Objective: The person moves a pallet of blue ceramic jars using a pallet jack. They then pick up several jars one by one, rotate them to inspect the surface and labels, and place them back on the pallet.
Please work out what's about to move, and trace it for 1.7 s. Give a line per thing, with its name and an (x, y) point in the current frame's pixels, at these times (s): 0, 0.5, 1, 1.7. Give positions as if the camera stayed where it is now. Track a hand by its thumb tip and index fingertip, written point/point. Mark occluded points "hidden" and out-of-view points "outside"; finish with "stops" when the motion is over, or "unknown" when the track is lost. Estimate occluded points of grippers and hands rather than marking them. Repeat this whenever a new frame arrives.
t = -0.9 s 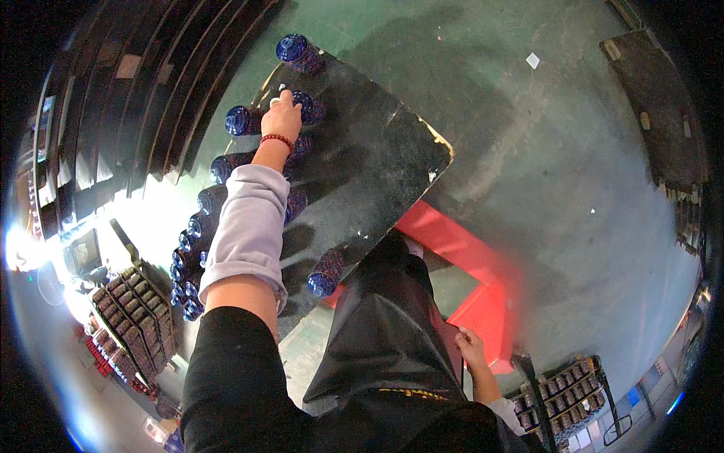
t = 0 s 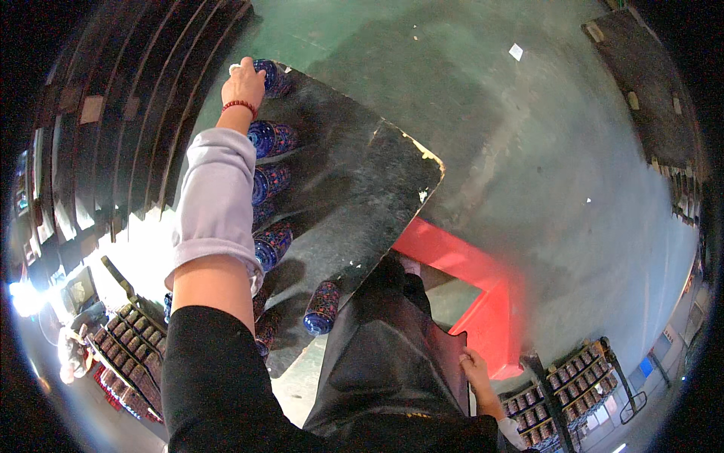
blue patterned ceramic jar: (270, 78) (394, 224) (436, 371) (428, 416)
left hand: (263, 69)/(248, 65) (286, 199)/(288, 198) (342, 337)/(349, 334) (345, 381)/(354, 380)
right hand: (461, 358)/(465, 347) (472, 298)/(487, 252) (495, 413)/(517, 389) (482, 447)/(496, 444)

